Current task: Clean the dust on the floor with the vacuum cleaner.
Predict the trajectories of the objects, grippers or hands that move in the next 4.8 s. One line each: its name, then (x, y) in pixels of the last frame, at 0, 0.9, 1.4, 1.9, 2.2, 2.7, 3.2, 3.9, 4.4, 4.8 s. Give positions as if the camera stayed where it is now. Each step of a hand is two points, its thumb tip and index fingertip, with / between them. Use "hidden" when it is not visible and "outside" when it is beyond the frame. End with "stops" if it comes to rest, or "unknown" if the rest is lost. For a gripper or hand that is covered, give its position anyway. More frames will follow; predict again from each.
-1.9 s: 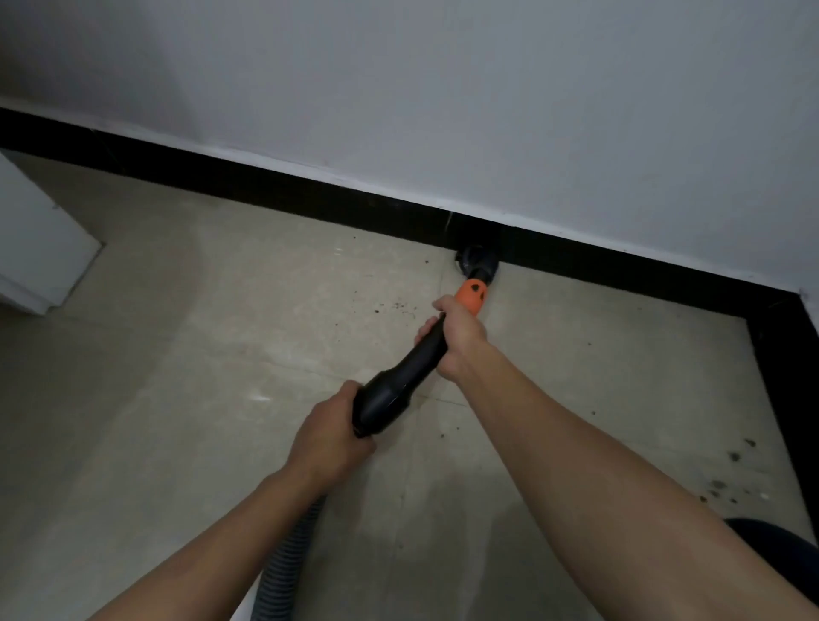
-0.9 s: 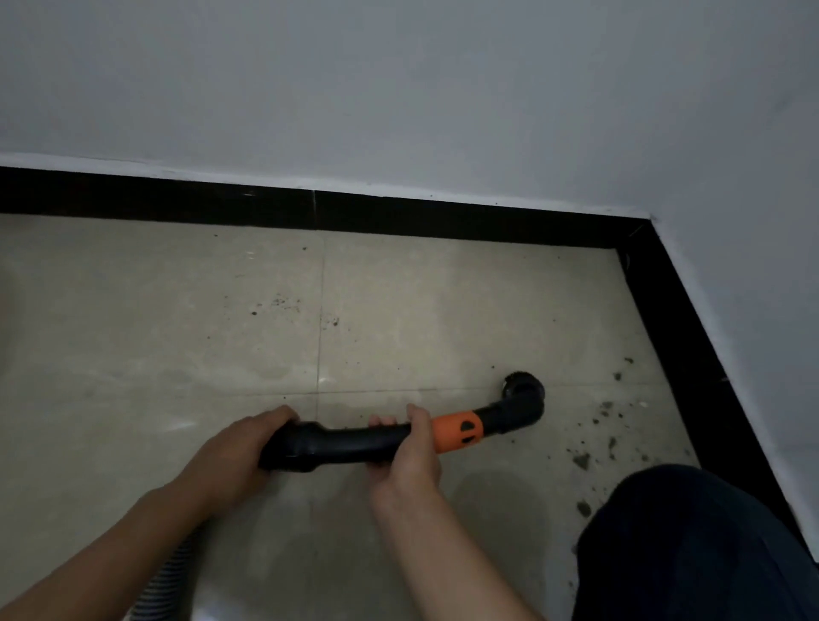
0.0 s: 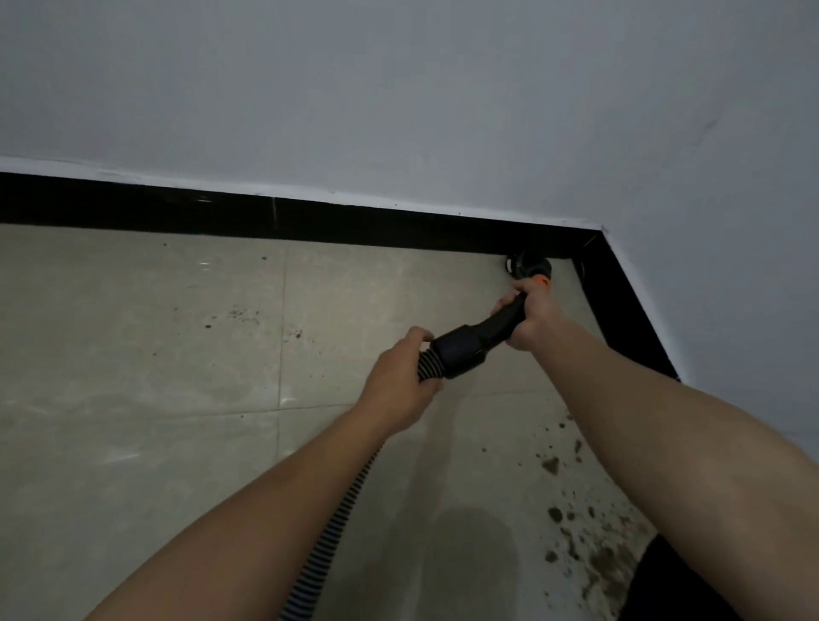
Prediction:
black vacuum hose wand with orange collar and brush nozzle: (502, 323) (130, 331) (67, 467) (172, 389) (129, 516) (175, 521) (180, 499) (145, 560) (11, 486) (116, 364)
left hand: (439, 378)/(433, 335) (51, 519)/(29, 484) outside (99, 612)/(77, 560) outside outside outside outside outside (110, 510)/(82, 483)
right hand: (505, 286)/(511, 294) (87, 300)/(106, 303) (18, 474)/(69, 468) (137, 383)/(171, 393) (71, 510)/(112, 514) (106, 520)/(139, 519) (110, 519)/(121, 511) (51, 600)/outside outside (85, 333)/(104, 332)

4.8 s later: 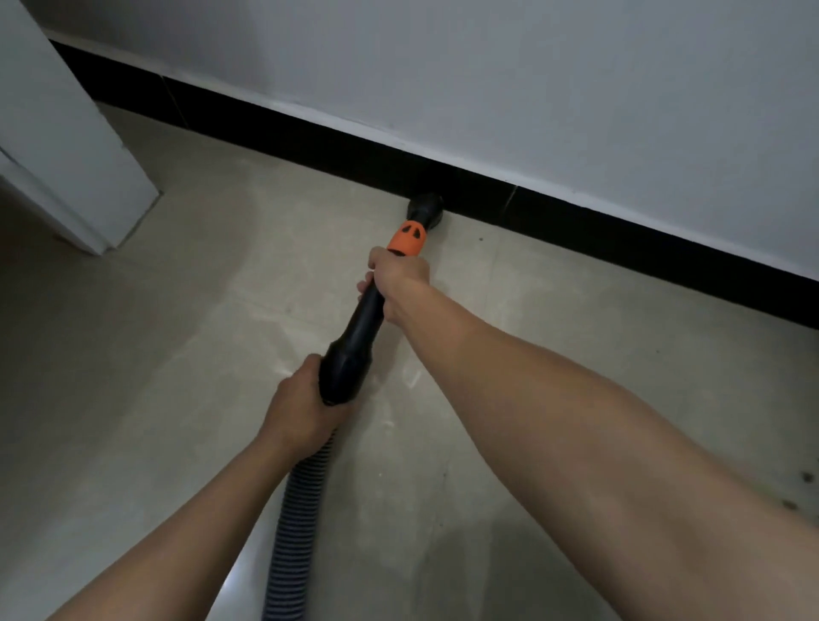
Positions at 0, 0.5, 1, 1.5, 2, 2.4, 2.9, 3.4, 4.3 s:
black vacuum hose wand with orange collar and brush nozzle: (379, 292) (406, 311) (505, 401) outside outside (813, 129) (703, 282) (543, 524) (781, 430)
left hand: (349, 401)/(335, 373) (351, 428)/(343, 396) (374, 551)/(370, 483) (530, 502)/(499, 411) (813, 80)/(764, 136) outside (760, 244)/(753, 227) (600, 525)/(550, 493) (805, 445)/(766, 430)
right hand: (366, 262)/(373, 265) (390, 291)/(394, 297) (444, 397)/(455, 396) (757, 386)/(778, 377) outside (699, 243)/(733, 238) (694, 469)/(697, 477) outside (703, 454)/(733, 479)

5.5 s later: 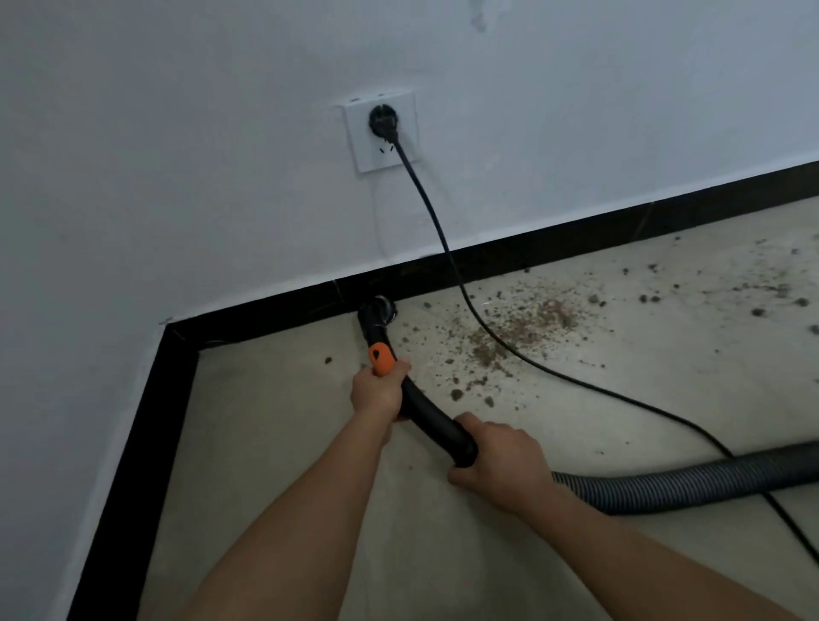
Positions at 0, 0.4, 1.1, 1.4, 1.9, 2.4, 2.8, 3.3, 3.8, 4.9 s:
black vacuum hose wand with orange collar and brush nozzle: (403, 384) (482, 368) (550, 346) (441, 376) (318, 459) (428, 424) (515, 390) (532, 375) (361, 448) (495, 421)
left hand: (405, 356)/(395, 371) (485, 340)/(471, 357) (563, 328)/(545, 334) (449, 359)/(430, 365) (329, 435)/(317, 445) (438, 399)/(426, 403) (527, 362)/(514, 371) (545, 354)/(531, 360) (374, 422)/(362, 426) (515, 399)/(503, 404)
right hand: (447, 467)/(451, 426) (533, 449)/(532, 409) (595, 431)/(597, 400) (492, 462)/(493, 424) (372, 559)/(379, 511) (461, 528)/(471, 488) (543, 485)/(554, 453) (558, 469)/(569, 437) (381, 562)/(405, 522) (505, 534)/(530, 504)

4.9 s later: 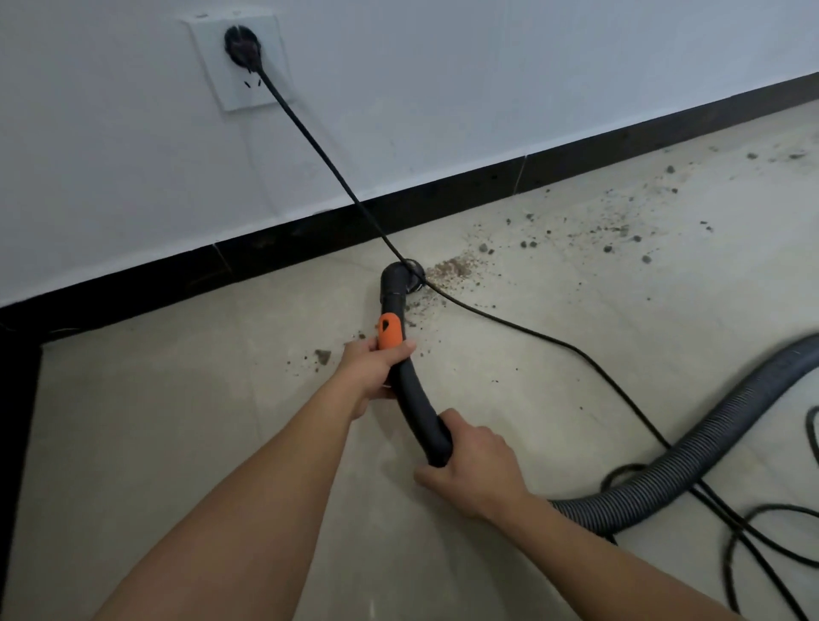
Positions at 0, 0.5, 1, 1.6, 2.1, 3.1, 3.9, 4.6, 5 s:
black vacuum hose wand with orange collar and brush nozzle: (401, 366) (474, 320) (312, 404) (303, 489) (415, 404) (208, 587) (382, 469) (320, 577) (469, 504)
left hand: (417, 343)/(408, 351) (487, 301)/(478, 306) (326, 384)/(322, 388) (319, 467)/(317, 466) (429, 383)/(421, 385) (227, 584)/(228, 572) (401, 453)/(393, 448) (335, 592)/(328, 581) (494, 506)/(479, 484)
right hand: (416, 466)/(437, 435) (482, 400)/(501, 384) (335, 502)/(348, 474) (309, 614)/(337, 590) (418, 492)/(434, 476) outside (371, 579)/(389, 558) outside outside/(431, 601)

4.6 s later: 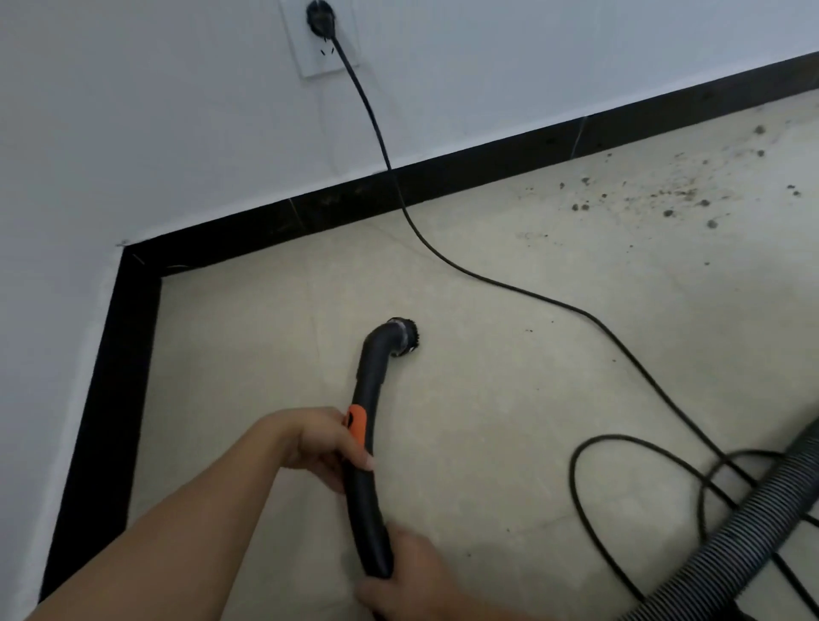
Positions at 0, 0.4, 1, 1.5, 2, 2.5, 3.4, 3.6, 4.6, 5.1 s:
black vacuum hose wand with orange collar and brush nozzle: (358, 461) (487, 420) (467, 369) (502, 315) (577, 307) (478, 281) (530, 230) (519, 230) (547, 218) (634, 256)
left hand: (369, 471)/(365, 464) (510, 423)/(499, 408) (494, 364)/(481, 360) (533, 301)/(516, 305) (604, 288)/(590, 294) (490, 264)/(482, 269) (535, 218)/(522, 237) (525, 217)/(516, 232) (565, 213)/(546, 216) (660, 248)/(634, 254)
right hand: (355, 575)/(360, 532) (439, 502)/(448, 493) (434, 449)/(440, 443) (468, 381)/(477, 383) (544, 362)/(549, 364) (481, 339)/(494, 336) (553, 273)/(561, 272) (528, 274)/(536, 276) (535, 268)/(549, 269) (595, 293)/(608, 300)

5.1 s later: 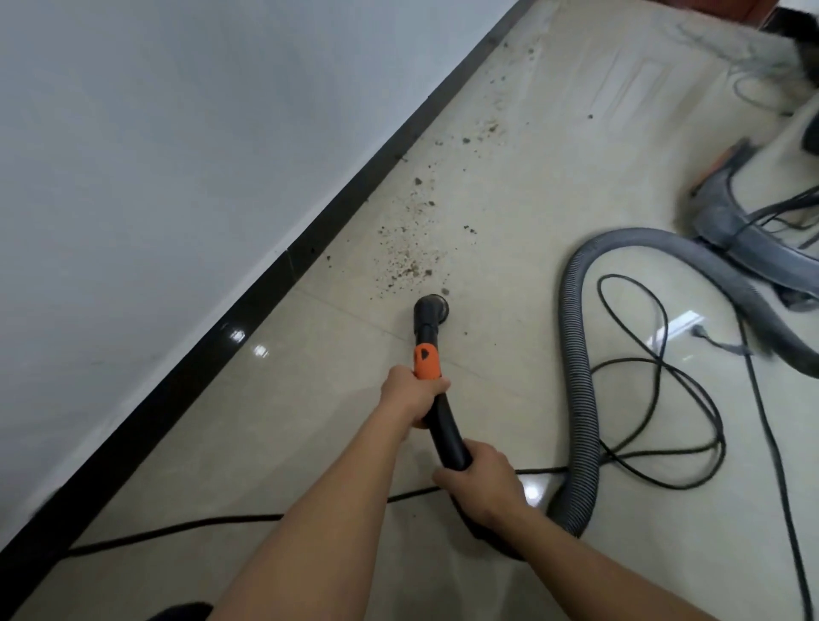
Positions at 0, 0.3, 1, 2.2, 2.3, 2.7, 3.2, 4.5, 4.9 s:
black vacuum hose wand with orange collar and brush nozzle: (436, 402) (394, 431) (488, 396) (449, 349) (468, 330) (401, 359) (381, 318) (522, 304) (504, 271)
left hand: (450, 383)/(430, 387) (411, 430)/(391, 425) (502, 379)/(486, 383) (457, 336)/(442, 350) (474, 316)/(463, 328) (407, 343)/(398, 360) (390, 308)/(380, 321) (535, 308)/(516, 315) (516, 273)/(502, 277)
right hand: (437, 476)/(448, 470) (404, 524)/(422, 512) (487, 466)/(495, 461) (494, 396)/(487, 387) (500, 378)/(498, 372) (448, 396)/(446, 390) (422, 357)/(419, 347) (553, 355)/(547, 349) (526, 317)/(525, 312)

